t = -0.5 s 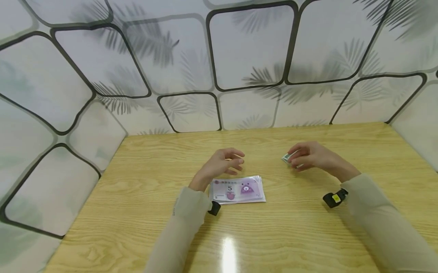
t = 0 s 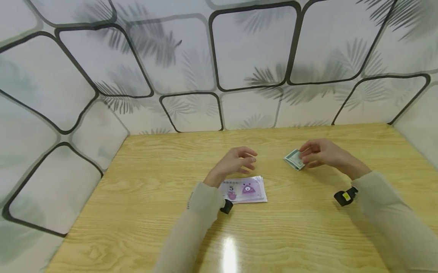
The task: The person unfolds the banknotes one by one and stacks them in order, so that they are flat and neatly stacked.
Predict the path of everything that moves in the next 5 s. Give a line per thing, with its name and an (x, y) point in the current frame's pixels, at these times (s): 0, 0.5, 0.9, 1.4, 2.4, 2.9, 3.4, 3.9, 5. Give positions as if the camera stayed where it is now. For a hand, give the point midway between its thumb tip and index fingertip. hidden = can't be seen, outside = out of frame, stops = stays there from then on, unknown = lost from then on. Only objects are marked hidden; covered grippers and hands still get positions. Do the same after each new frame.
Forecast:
green toy banknote: (295, 159) (295, 159) (295, 159) (295, 159) (285, 160) (287, 160) (290, 157) (283, 156) (269, 159)
left hand: (255, 157) (263, 157) (269, 158) (273, 159) (278, 159) (278, 155) (270, 158) (262, 153) (249, 156)
right hand: (299, 155) (306, 152) (309, 153) (308, 153) (295, 158) (291, 150) (293, 148) (293, 145) (285, 153)

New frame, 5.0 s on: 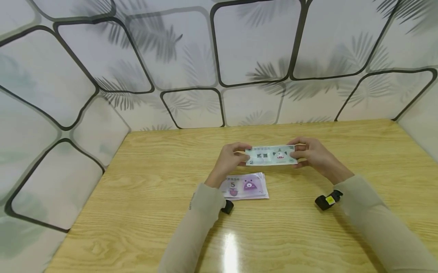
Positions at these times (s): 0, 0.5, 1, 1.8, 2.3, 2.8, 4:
green toy banknote: (271, 155) (266, 157) (262, 160) (255, 165) (251, 169) (246, 172) (242, 184)
left hand: (251, 153) (246, 155) (242, 157) (235, 162) (230, 166) (224, 169) (220, 177)
right hand: (287, 150) (283, 152) (280, 155) (276, 159) (272, 163) (267, 168) (262, 176)

